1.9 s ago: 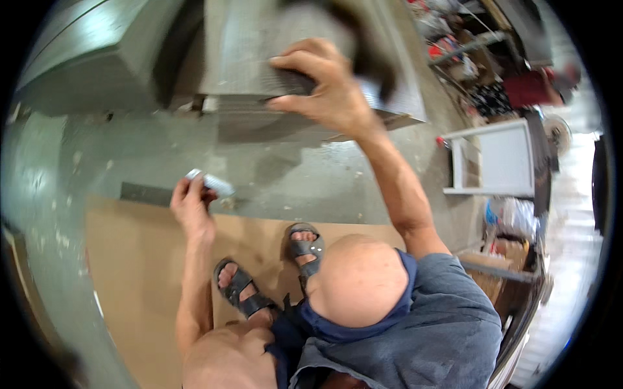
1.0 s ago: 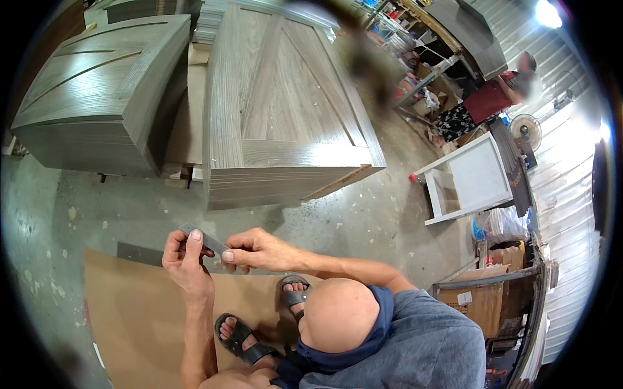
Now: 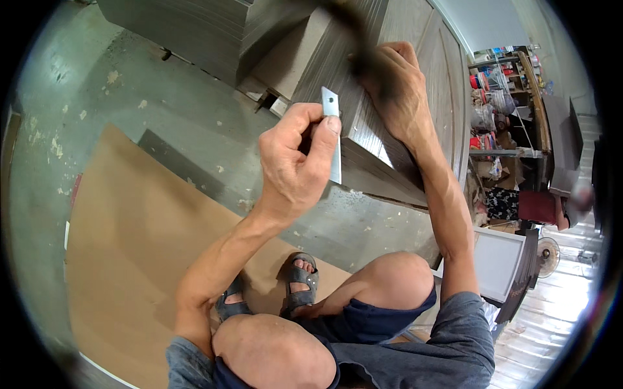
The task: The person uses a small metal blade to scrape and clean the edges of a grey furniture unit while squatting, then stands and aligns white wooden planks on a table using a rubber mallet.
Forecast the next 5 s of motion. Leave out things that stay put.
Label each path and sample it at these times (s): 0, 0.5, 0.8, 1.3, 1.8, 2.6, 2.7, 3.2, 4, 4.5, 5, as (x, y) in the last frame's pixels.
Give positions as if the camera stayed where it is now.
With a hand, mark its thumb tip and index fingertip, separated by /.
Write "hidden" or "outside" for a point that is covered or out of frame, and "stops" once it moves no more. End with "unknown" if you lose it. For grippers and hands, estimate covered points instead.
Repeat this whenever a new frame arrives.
small metal utility blade: (333, 135) (330, 140) (279, 158) (209, 137) (265, 159) (274, 158) (264, 158) (266, 154) (270, 150) (268, 151) (282, 148)
left hand: (336, 121)/(334, 124) (331, 124)/(329, 129) (279, 147)/(279, 151) (209, 144)/(207, 142) (264, 160)/(261, 153) (273, 161)/(272, 154) (264, 161)/(263, 156) (266, 159)/(263, 153) (270, 155)/(267, 148) (268, 157)/(265, 152) (281, 153)/(277, 147)
right hand: (361, 69)/(358, 59) (362, 67)/(358, 60) (365, 64)/(360, 57) (364, 70)/(360, 64) (369, 73)/(364, 65) (376, 71)/(370, 64) (376, 71)/(370, 64) (377, 73)/(374, 62) (382, 69)/(375, 60) (383, 68)/(378, 59) (376, 70)/(372, 62)

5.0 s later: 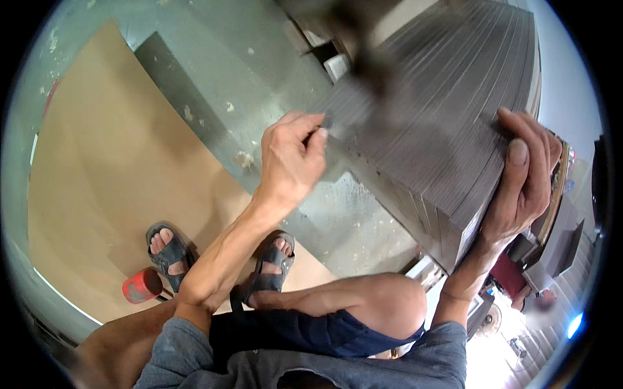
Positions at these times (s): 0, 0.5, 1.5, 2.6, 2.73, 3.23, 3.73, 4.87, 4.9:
small metal utility blade: (325, 126) (298, 123) (302, 129) (434, 199) (418, 192) (393, 181) (381, 175) (320, 125) (312, 133)
left hand: (320, 133)/(318, 121) (297, 120)/(289, 109) (300, 123)/(297, 113) (446, 195)/(431, 163) (430, 184)/(409, 160) (412, 167)/(388, 154) (399, 156)/(384, 153) (327, 126)/(321, 129) (315, 123)/(311, 127)
right hand: (514, 140)/(507, 118) (512, 142)/(504, 117) (511, 141)/(503, 115) (498, 129)/(494, 112) (500, 128)/(497, 110) (505, 127)/(500, 108) stops

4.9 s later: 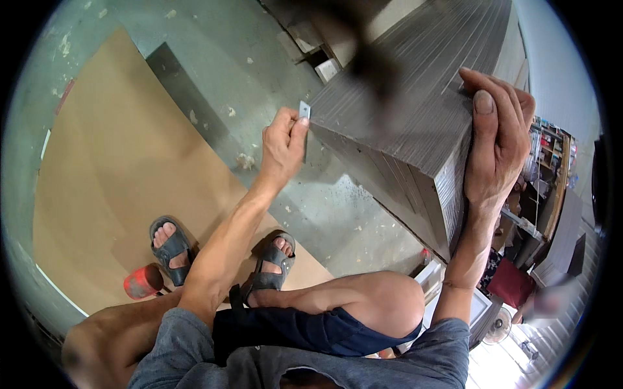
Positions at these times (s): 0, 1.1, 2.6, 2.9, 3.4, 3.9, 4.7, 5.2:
small metal utility blade: (305, 128) (292, 116) (295, 135) (308, 133) (310, 140) (284, 119) (305, 128) (339, 119)
left hand: (307, 118)/(304, 123) (290, 121)/(292, 112) (291, 123)/(287, 114) (301, 126)/(300, 115) (305, 132)/(305, 121) (286, 119)/(287, 112) (300, 116)/(297, 107) (410, 221)/(412, 196)
right hand: (476, 95)/(466, 78) (484, 102)/(473, 79) (482, 101)/(472, 79) (489, 104)/(478, 79) (490, 104)/(478, 79) (487, 107)/(475, 82) (483, 98)/(473, 79) (470, 91)/(464, 73)

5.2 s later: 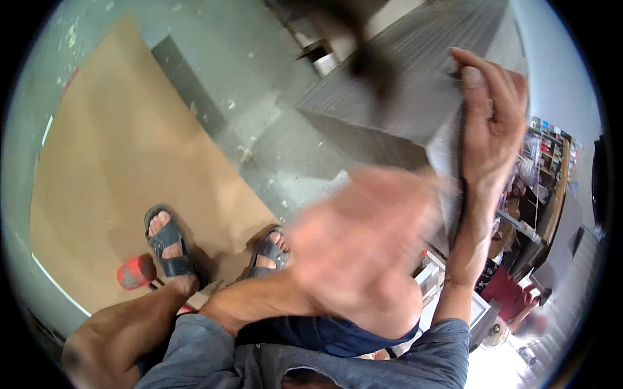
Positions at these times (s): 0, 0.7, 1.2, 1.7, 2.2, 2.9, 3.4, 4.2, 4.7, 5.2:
small metal utility blade: (338, 106) (488, 61) (198, 183) (391, 163) (405, 150) (395, 139) (387, 139) (334, 109) (263, 230) (241, 239)
left hand: (410, 196)/(411, 169) (501, 44)/(487, 19) (208, 166)/(213, 157) (393, 130)/(385, 127) (412, 115)/(401, 114) (401, 114)/(392, 114) (390, 117)/(383, 116) (338, 103)/(336, 104) (258, 203)/(262, 203) (237, 214)/(242, 214)
right hand: (465, 73)/(459, 58) (471, 79)/(464, 68) (399, 144)/(415, 112) (474, 121)/(449, 102) (404, 194)/(365, 183) (406, 169)/(373, 183) (395, 173)/(360, 179) (337, 141)/(313, 152) (421, 162)/(438, 115) (409, 146)/(415, 130)

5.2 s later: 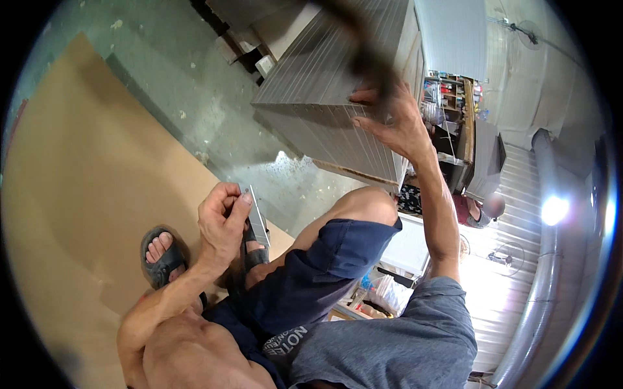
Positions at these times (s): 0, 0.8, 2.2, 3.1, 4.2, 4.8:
small metal utility blade: (255, 216) (254, 216) (211, 157) (245, 108) (304, 115) (402, 130)
left hand: (246, 195)/(247, 196) (248, 196)/(247, 199) (204, 145)/(205, 146) (242, 100)/(240, 100) (305, 102)/(300, 103) (393, 125)/(389, 124)
right hand: (361, 110)/(362, 101) (301, 105)/(290, 88) (245, 135)/(241, 125) (253, 116)/(248, 120) (312, 131)/(300, 134) (388, 158)/(373, 156)

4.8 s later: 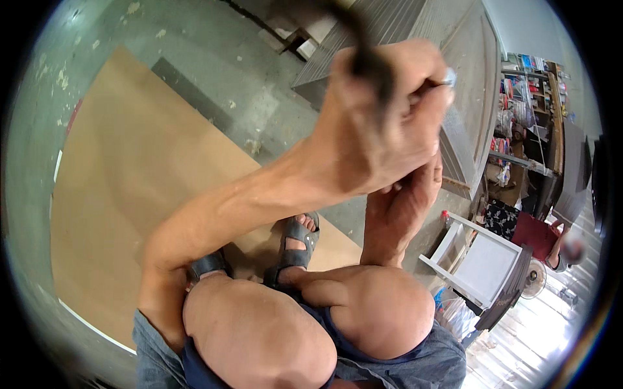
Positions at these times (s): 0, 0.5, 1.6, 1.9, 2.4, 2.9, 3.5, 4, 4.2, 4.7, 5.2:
small metal utility blade: (447, 97) (289, 96) (384, 94) (394, 73) (343, 100) (375, 86) (393, 70) (371, 79) (384, 74) (379, 73) (366, 82)
left hand: (426, 87)/(423, 88) (290, 86)/(289, 86) (382, 69)/(378, 69) (402, 46)/(391, 54) (345, 80)/(338, 78) (380, 81)/(374, 77) (394, 33)/(383, 50) (369, 49)/(358, 61) (381, 37)/(373, 55) (391, 38)/(383, 50) (368, 50)/(359, 63)
right hand: (435, 144)/(411, 140) (286, 109)/(277, 112) (400, 125)/(379, 139) (406, 104)/(386, 117) (426, 161)/(463, 141) (429, 131)/(454, 115) stops

